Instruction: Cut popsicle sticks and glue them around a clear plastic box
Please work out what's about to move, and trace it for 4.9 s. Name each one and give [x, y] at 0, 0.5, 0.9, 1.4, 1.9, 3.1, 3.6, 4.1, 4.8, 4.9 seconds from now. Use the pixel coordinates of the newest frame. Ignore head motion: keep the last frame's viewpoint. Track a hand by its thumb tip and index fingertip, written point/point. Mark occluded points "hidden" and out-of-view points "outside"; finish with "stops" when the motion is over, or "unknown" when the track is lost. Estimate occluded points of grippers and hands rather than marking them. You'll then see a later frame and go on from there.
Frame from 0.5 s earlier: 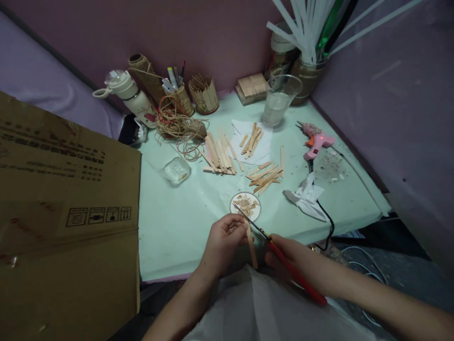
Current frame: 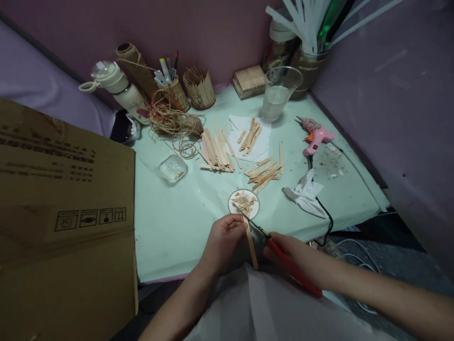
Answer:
red and yellow scissors: [270, 242] [268, 242] [278, 224] [286, 198] [279, 203] [269, 241] [269, 240] [269, 239] [295, 197] [296, 197]
wooden popsicle stick: [251, 244] [252, 245] [236, 223] [249, 224] [241, 237] [247, 241] [248, 244] [247, 244] [261, 161] hidden
left hand: [251, 225]/[249, 225] [251, 227]/[250, 227] [228, 214]/[222, 216] [235, 226]/[233, 227] [249, 225]/[246, 227] [251, 223]/[249, 227] [251, 226]/[249, 231] [249, 225]/[247, 229] [255, 158]/[259, 159] [249, 148]/[253, 148]
right hand: [256, 252]/[268, 258] [254, 248]/[265, 258] [260, 240]/[273, 239] [261, 213]/[273, 210] [260, 221]/[274, 221] [252, 253]/[269, 262] unknown

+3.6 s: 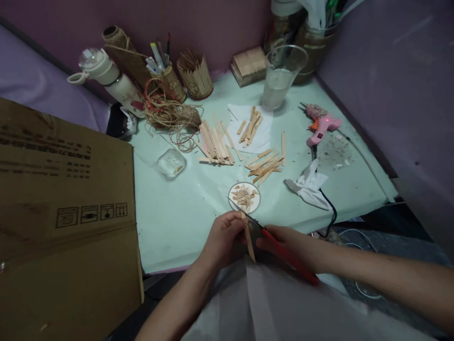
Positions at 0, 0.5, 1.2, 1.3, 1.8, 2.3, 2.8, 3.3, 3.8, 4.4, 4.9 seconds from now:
red and yellow scissors: [270, 233] [270, 232] [298, 189] [299, 189] [301, 189] [301, 189] [300, 189] [301, 189] [301, 189] [274, 214] [266, 224]
wooden popsicle stick: [248, 237] [248, 237] [262, 153] hidden hidden hidden hidden hidden hidden hidden hidden
wooden popsicle stick: hidden hidden hidden hidden hidden hidden [261, 132] [261, 132] [259, 134] [242, 205] [243, 224]
left hand: [252, 219]/[250, 224] [249, 218]/[247, 222] [255, 150]/[260, 150] [249, 138]/[253, 138] [249, 127]/[246, 127] [247, 121]/[245, 122] [251, 119]/[252, 120] [250, 115]/[246, 118] [257, 123]/[257, 127] [244, 190]/[233, 197] [245, 206]/[238, 210]

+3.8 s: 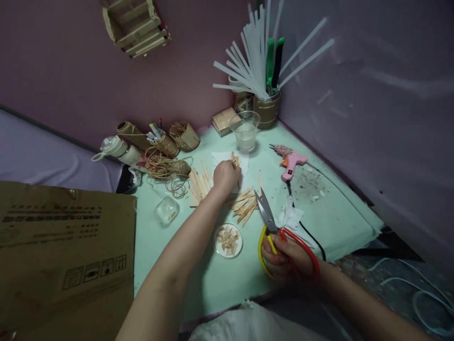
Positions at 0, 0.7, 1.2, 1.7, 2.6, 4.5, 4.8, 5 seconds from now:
red and yellow scissors: [276, 232] [253, 262] [247, 273] [250, 273] [251, 283] [249, 284] [253, 271] [254, 252]
wooden popsicle stick: [239, 177] [220, 255] [224, 275] [228, 278] [233, 289] [235, 294] [215, 272] [218, 262]
left hand: [236, 169]/[237, 171] [219, 241]/[215, 245] [224, 255]/[220, 259] [224, 252]/[224, 255] [227, 258]/[229, 265] [231, 264]/[232, 270] [206, 256]/[206, 258] [207, 258]/[203, 259]
right hand: [274, 236]/[274, 252] [245, 278]/[262, 281] [238, 289]/[253, 293] [243, 295]/[252, 292] [241, 307]/[253, 309] [233, 299]/[252, 304] [238, 286]/[258, 292] [236, 271]/[250, 268]

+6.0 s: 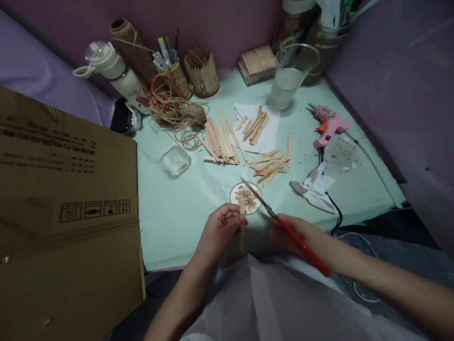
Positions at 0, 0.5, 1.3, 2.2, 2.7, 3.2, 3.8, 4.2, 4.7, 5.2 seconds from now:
red and yellow scissors: [279, 221] [275, 234] [274, 237] [272, 239] [297, 231] [305, 225] [308, 210] [318, 211] [329, 212] [339, 210]
wooden popsicle stick: [243, 230] [251, 237] [253, 236] [251, 238] [279, 227] [270, 224] [243, 203] [245, 201] [275, 189] [286, 188]
left hand: [247, 214]/[243, 215] [254, 215]/[248, 217] [252, 214]/[251, 219] [250, 218]/[247, 222] [284, 206]/[279, 211] [277, 202]/[269, 207] [245, 205]/[248, 206] [247, 203]/[245, 207] [273, 185]/[271, 190] [278, 188]/[277, 189]
right hand: [264, 235]/[280, 237] [264, 252]/[275, 255] [257, 246]/[269, 257] [259, 247]/[270, 255] [283, 237]/[286, 242] [293, 223]/[305, 240] [306, 213]/[310, 236] unknown

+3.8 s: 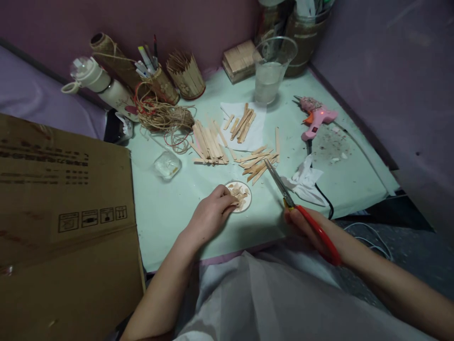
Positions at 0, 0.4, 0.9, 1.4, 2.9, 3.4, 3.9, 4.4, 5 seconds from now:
red and yellow scissors: [292, 206] [302, 206] [313, 206] [322, 204] hidden [319, 194] [310, 186] [328, 183] [305, 185]
wooden popsicle stick: [233, 203] [235, 200] [264, 186] [275, 184] hidden [260, 157] hidden hidden hidden
crumpled white tissue: [306, 182] [306, 182] [306, 182] [306, 182] [306, 182] [306, 182] [306, 182] [291, 181] [296, 179]
left hand: [234, 204]/[238, 205] [236, 202]/[235, 206] [260, 183]/[260, 187] [267, 185]/[267, 186] unknown

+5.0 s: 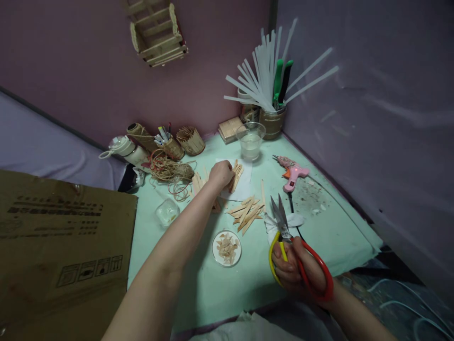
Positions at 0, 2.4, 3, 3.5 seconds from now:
red and yellow scissors: [288, 240] [249, 292] [249, 290] [252, 286]
left hand: [232, 173]/[232, 170] [232, 276]/[233, 283] [234, 277]/[236, 284] [225, 274]/[227, 280]
right hand: [294, 234]/[280, 256] [234, 311]/[256, 324] [231, 304]/[253, 316] [236, 306]/[259, 307]

